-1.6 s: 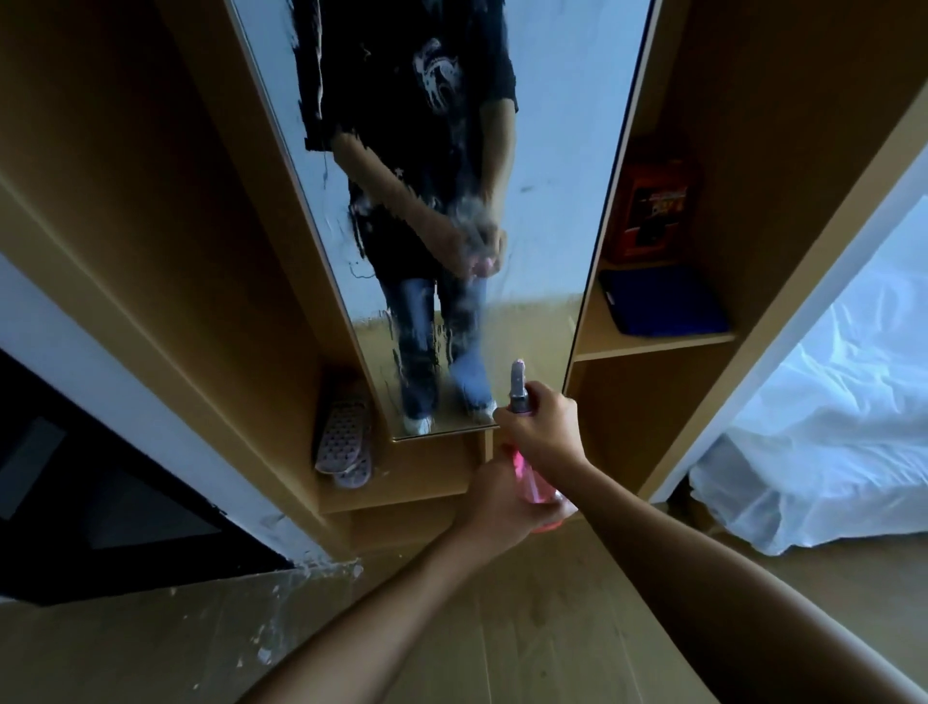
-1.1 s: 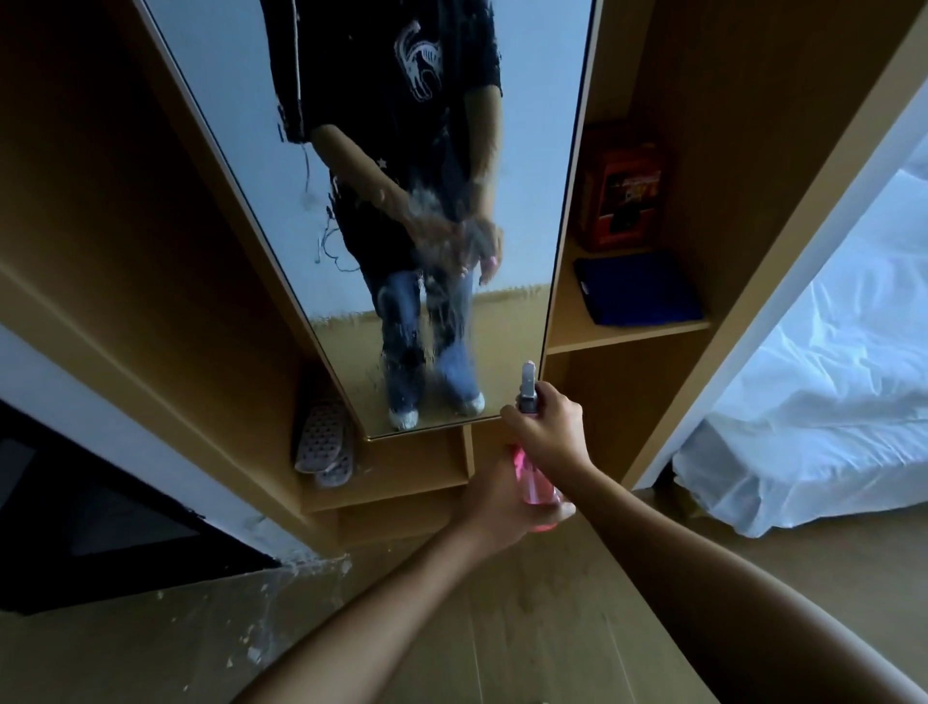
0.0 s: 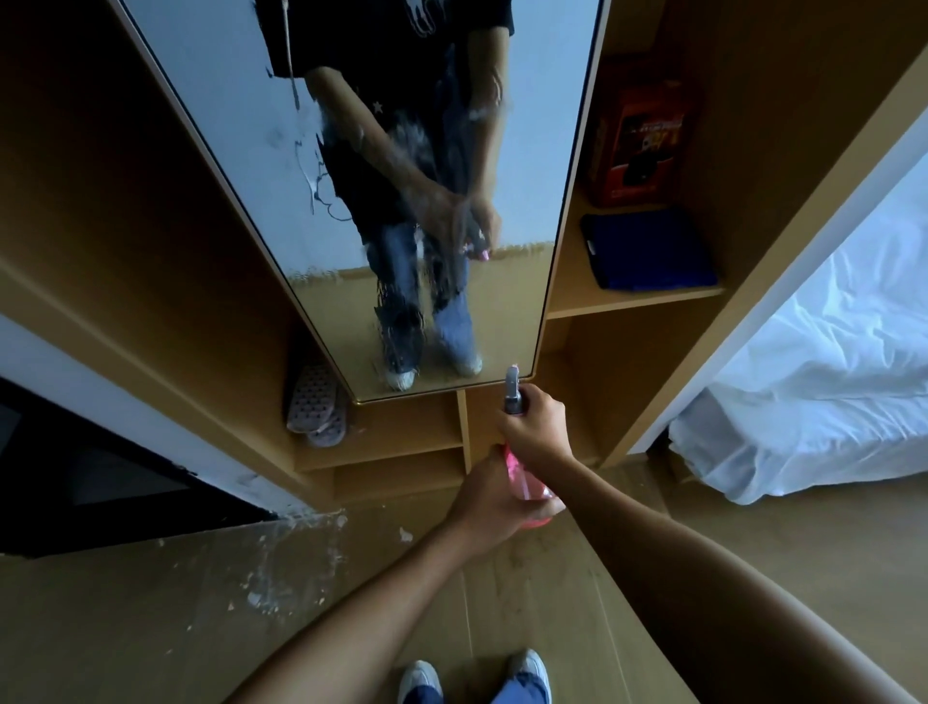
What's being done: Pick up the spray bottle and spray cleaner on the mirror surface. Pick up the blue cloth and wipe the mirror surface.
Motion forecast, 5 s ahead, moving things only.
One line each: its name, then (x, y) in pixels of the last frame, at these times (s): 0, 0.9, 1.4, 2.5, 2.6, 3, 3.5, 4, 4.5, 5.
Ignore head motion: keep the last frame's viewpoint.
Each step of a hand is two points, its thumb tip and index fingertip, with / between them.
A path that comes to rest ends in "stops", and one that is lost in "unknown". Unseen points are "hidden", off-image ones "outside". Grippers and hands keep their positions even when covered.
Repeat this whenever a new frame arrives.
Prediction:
pink spray bottle: (522, 457) (413, 489) (338, 501) (381, 496) (388, 486) (481, 429) (706, 310) (706, 236) (633, 210) (589, 212)
left hand: (559, 505)/(535, 460) (461, 531)/(438, 501) (395, 542)/(370, 515) (438, 551)/(425, 509) (444, 539)/(431, 495) (505, 503)/(508, 444) (711, 387)/(697, 352) (712, 310)/(676, 274) (642, 274)/(610, 244) (593, 254)/(576, 236)
right hand: (497, 411)/(504, 410) (398, 439)/(405, 440) (327, 456)/(340, 449) (386, 434)/(392, 432) (391, 420)/(396, 416) (465, 374)/(472, 350) (672, 287)/(671, 273) (687, 219)/(680, 221) (617, 204)/(610, 203) (574, 217)/(564, 208)

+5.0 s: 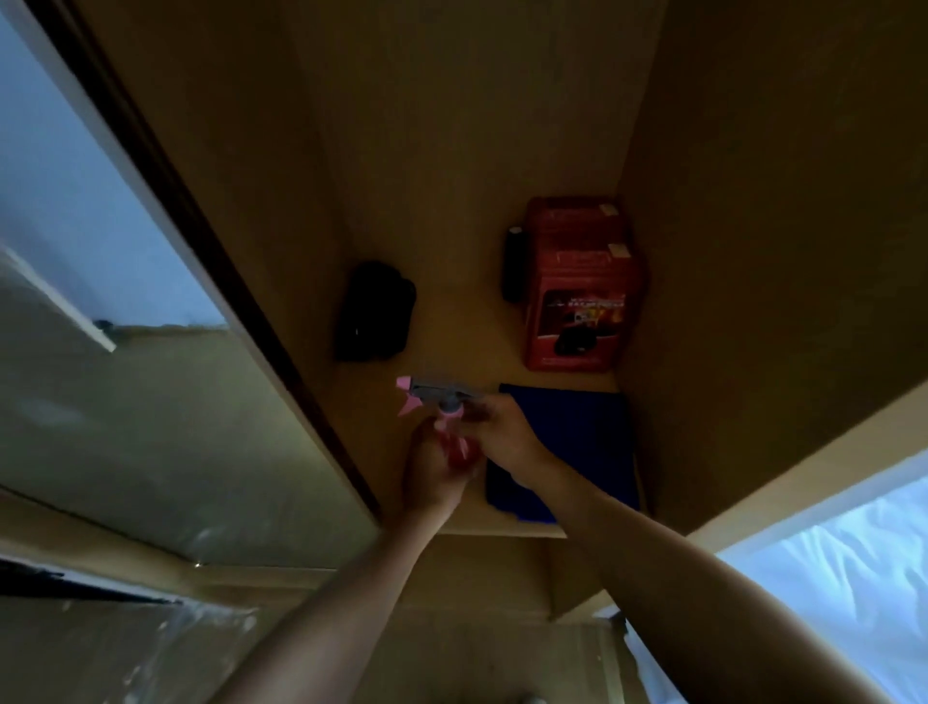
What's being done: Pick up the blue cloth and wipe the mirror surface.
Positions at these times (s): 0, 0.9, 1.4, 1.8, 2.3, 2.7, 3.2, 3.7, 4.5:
pink spray bottle: (454, 427) (445, 379) (445, 379) (445, 379) (445, 379) (445, 379) (445, 379) (445, 379) hidden
folded blue cloth: (568, 447) (568, 447) (560, 456) (555, 489) (553, 495) (539, 496) (505, 555) outside hidden
left hand: (481, 457)/(467, 426) (483, 430)/(447, 399) (548, 431)/(530, 397) (540, 469)/(521, 428) (547, 441)/(505, 453) (511, 459)/(492, 446) (453, 519)/(456, 513) outside unknown
right hand: (441, 424)/(440, 402) (518, 383)/(520, 357) (561, 428)/(564, 392) (553, 458)/(557, 421) (574, 474)/(617, 455) (574, 477)/(603, 451) (555, 545)/(575, 511) outside unknown

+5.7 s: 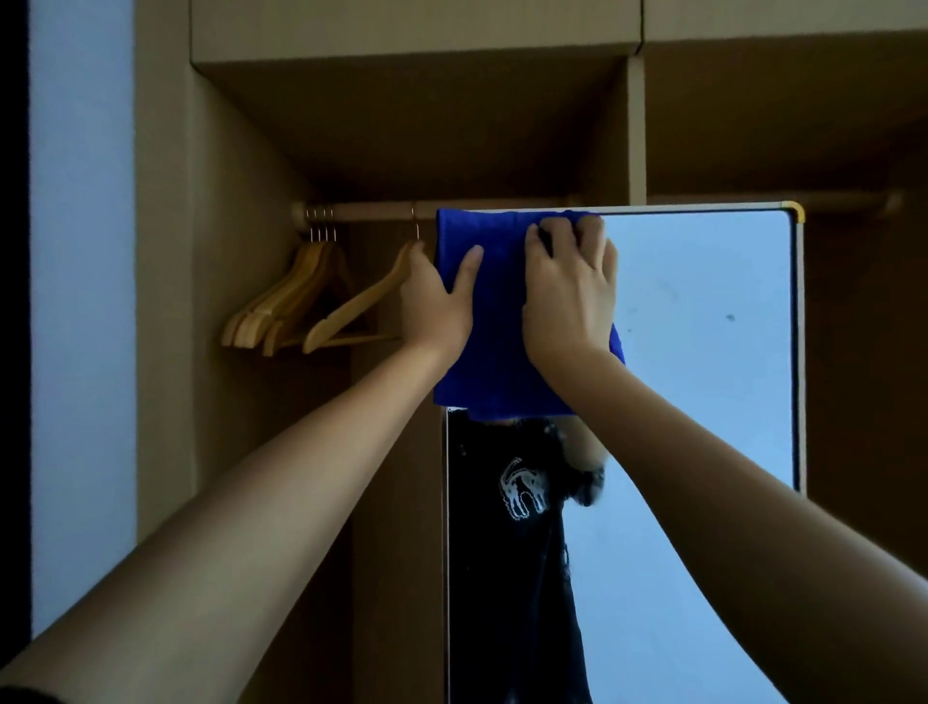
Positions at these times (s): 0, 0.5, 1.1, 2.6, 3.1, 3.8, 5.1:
folded blue cloth: (519, 314) (525, 320) (529, 323) (518, 326) (663, 339) (556, 363) (721, 306)
left hand: (476, 249)/(452, 247) (474, 245)/(467, 262) (482, 248)/(462, 247) (413, 275)/(434, 308) (425, 278)/(454, 316) (426, 284)/(456, 316) (436, 282)/(454, 311)
right hand: (544, 272)/(546, 220) (558, 281)/(556, 236) (494, 289)/(523, 224) (462, 308)/(474, 238) (617, 316)/(643, 250) (505, 344)/(515, 276) (673, 284)/(689, 218)

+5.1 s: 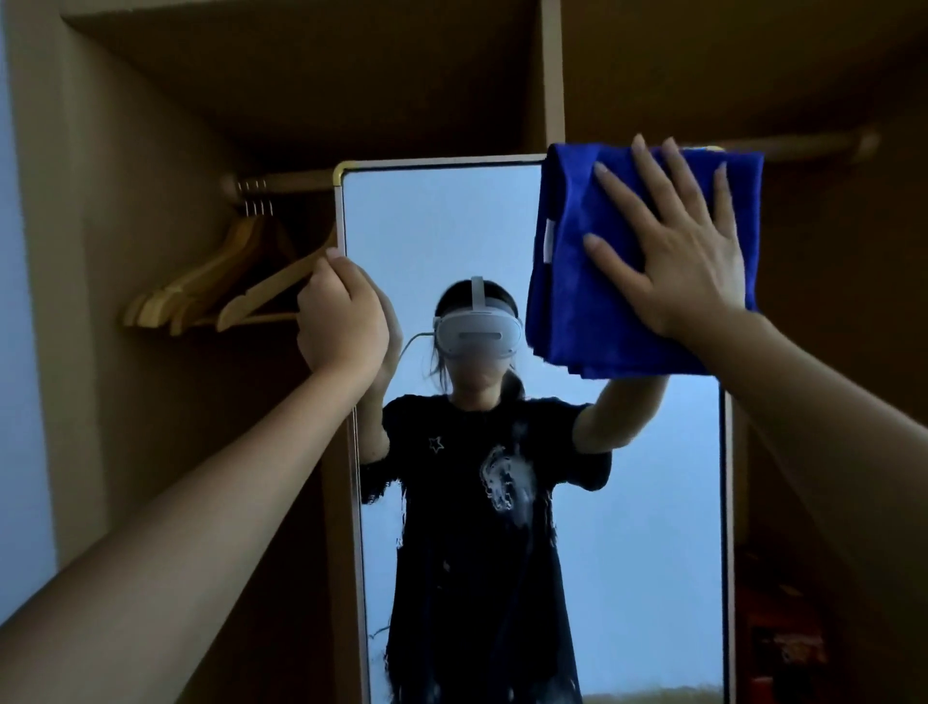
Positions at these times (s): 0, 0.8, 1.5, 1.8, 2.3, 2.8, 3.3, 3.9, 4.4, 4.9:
folded blue cloth: (642, 261) (635, 411) (600, 419) (582, 527) (527, 399) (466, 480) (424, 535) (441, 528) (435, 623) (511, 603)
left hand: (329, 247)/(358, 279) (331, 271)/(350, 286) (336, 330)/(352, 354) (330, 328)/(347, 352) (326, 332)/(358, 357) (327, 328)/(363, 374) (315, 320)/(347, 368) (322, 342)/(355, 382) (332, 400)/(360, 428) (357, 427)/(366, 440)
right hand: (589, 240)/(606, 164) (584, 389)/(605, 319) (553, 395)/(573, 326) (529, 507)/(539, 439) (475, 373)/(493, 305) (412, 460)/(416, 392) (368, 517)/(372, 449) (391, 500)/(390, 437) (389, 604)/(391, 536) (472, 576)/(472, 516)

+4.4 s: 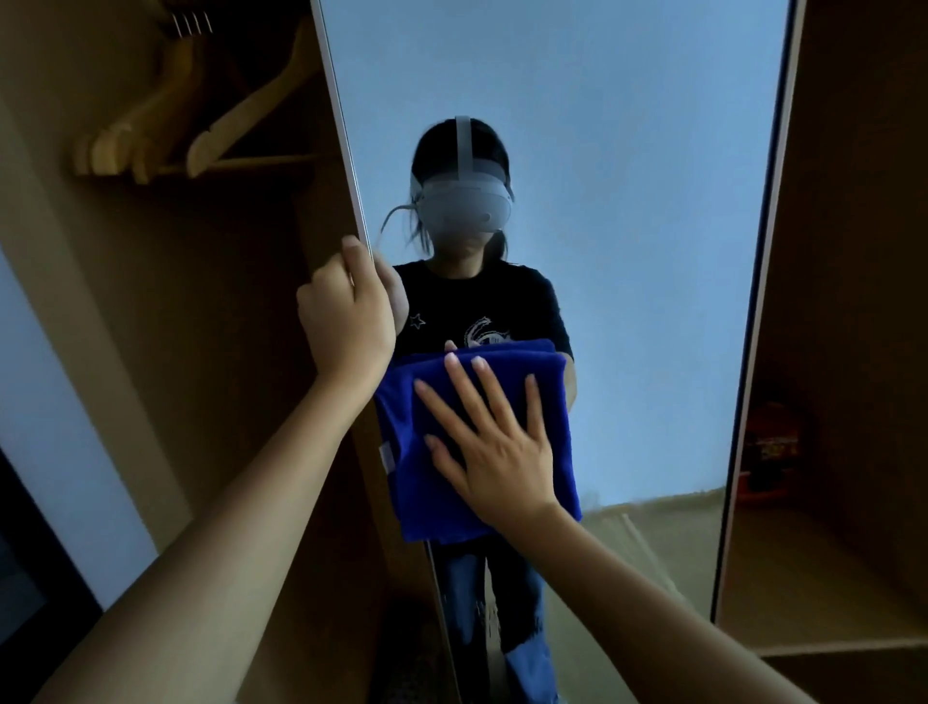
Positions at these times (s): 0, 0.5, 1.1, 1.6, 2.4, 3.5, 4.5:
folded blue cloth: (478, 443) (547, 419) (678, 407) (684, 255) (681, 416) (603, 471) (496, 503)
left hand: (345, 236)/(378, 270) (377, 264)/(385, 284) (377, 333)/(389, 346) (381, 337)/(404, 349) (413, 465)/(431, 471) (413, 494)/(437, 506) (385, 492)/(394, 487)
right hand: (432, 433)/(426, 374) (507, 402)/(504, 348) (636, 385)/(655, 326) (640, 232)/(661, 161) (632, 399)/(643, 342) (558, 458)/(561, 408) (448, 505)/(444, 457)

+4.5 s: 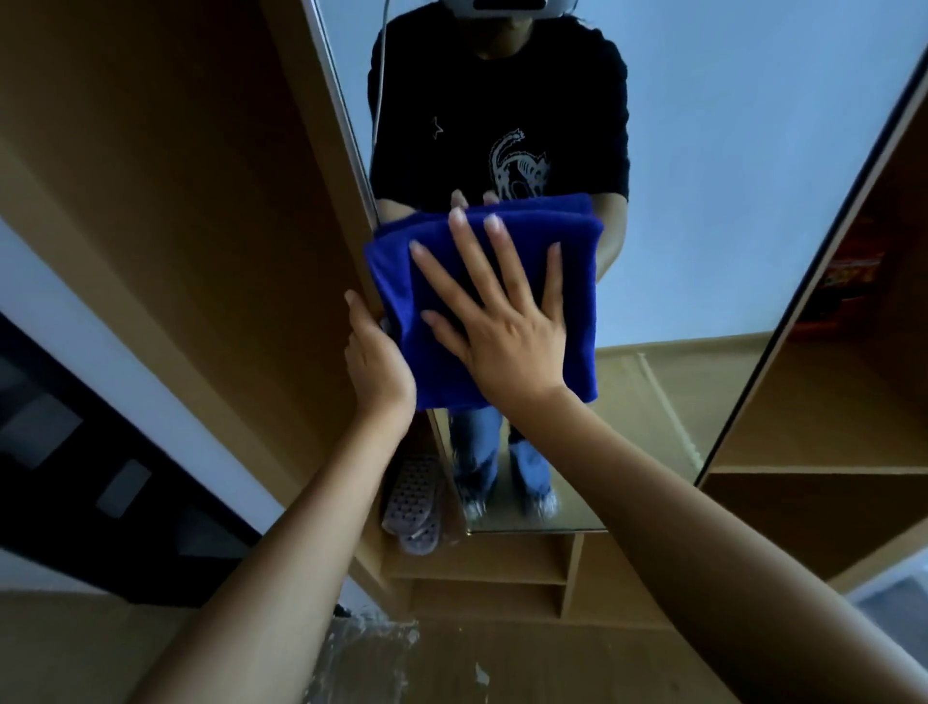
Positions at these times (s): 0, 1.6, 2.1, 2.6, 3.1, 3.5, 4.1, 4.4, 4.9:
folded blue cloth: (490, 305) (486, 433) (490, 445) (583, 454) (652, 483) (646, 498) (636, 528) (578, 527) (504, 514)
left hand: (354, 290)/(374, 291) (396, 384)/(432, 379) unknown
right hand: (430, 306)/(425, 244) (444, 417)/(440, 379) (452, 438)/(449, 405) (551, 436)/(561, 404) (629, 457)/(653, 424) (625, 471)/(645, 441) (616, 501)/(635, 479) (554, 501)/(566, 484) (468, 497)/(469, 476)

